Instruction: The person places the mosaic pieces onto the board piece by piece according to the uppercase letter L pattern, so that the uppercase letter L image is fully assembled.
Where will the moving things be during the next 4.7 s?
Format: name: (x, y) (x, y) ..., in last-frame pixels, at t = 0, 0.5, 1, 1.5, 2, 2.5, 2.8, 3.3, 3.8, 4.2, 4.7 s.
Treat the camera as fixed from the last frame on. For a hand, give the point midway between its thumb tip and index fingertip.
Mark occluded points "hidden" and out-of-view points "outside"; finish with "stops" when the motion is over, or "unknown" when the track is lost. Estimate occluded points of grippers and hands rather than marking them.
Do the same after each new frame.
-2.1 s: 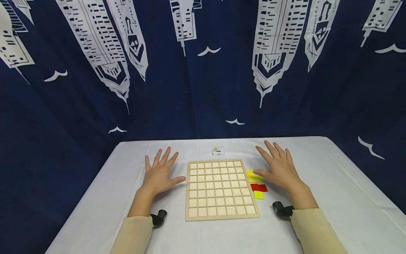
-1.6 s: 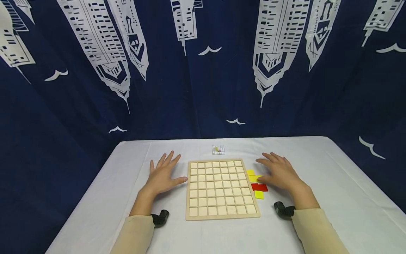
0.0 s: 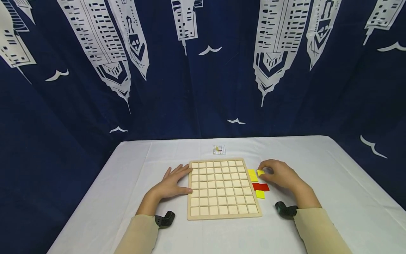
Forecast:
yellow square tile: (261, 173) (256, 170) (246, 165) (231, 166) (219, 169) (214, 170) stops
right hand: (264, 175) (259, 172) (250, 167) (235, 167) (222, 171) (218, 170) (217, 170) (216, 171) (216, 172) (218, 176) (225, 170)

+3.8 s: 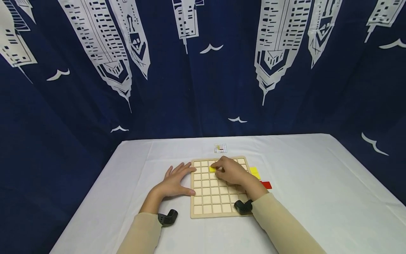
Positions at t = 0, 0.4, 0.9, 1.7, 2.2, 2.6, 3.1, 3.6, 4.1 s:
yellow square tile: (254, 170) (254, 170) (254, 170) (254, 170) (254, 170) (254, 170) (254, 170) (251, 169) (240, 166)
right hand: (218, 170) (220, 174) (227, 169) (254, 161) (257, 169) (257, 170) (257, 170) (254, 169) (244, 167)

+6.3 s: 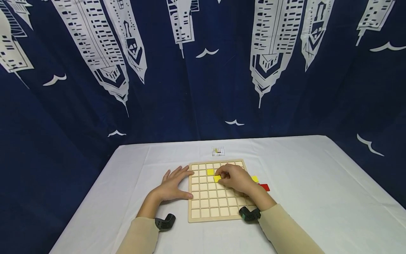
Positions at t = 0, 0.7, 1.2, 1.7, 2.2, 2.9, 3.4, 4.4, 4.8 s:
right hand: (222, 179) (220, 179) (220, 180) (224, 174) (241, 167) (256, 175) (258, 179) stops

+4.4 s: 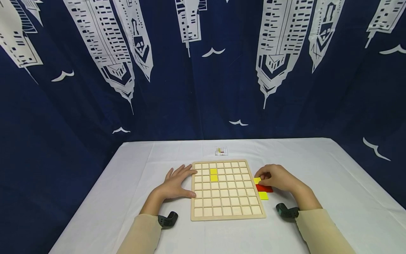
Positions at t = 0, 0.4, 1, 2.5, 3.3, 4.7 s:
yellow square tile: (258, 181) (257, 179) (249, 177) (226, 181) (218, 184) (215, 185)
right hand: (262, 181) (260, 179) (254, 177) (231, 183) (223, 185) (220, 185)

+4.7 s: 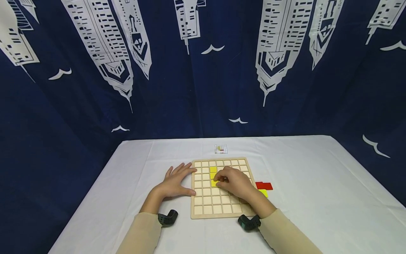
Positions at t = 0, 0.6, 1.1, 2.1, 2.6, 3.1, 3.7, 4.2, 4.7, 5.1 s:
right hand: (220, 183) (221, 183) (228, 181) (257, 179) (265, 184) (266, 187) (270, 189) stops

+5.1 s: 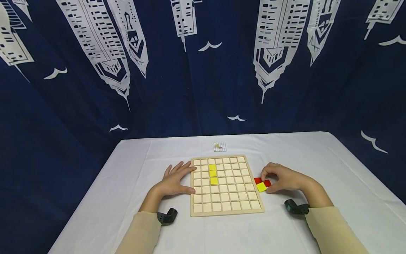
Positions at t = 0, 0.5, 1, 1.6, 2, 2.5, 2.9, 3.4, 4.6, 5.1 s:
yellow square tile: (261, 187) (261, 185) (254, 176) (242, 178) (234, 179) (224, 183) (220, 187) (218, 188) (215, 188) (215, 189)
right hand: (269, 187) (267, 185) (261, 176) (250, 178) (241, 180) (232, 184) (227, 188) (226, 189) stops

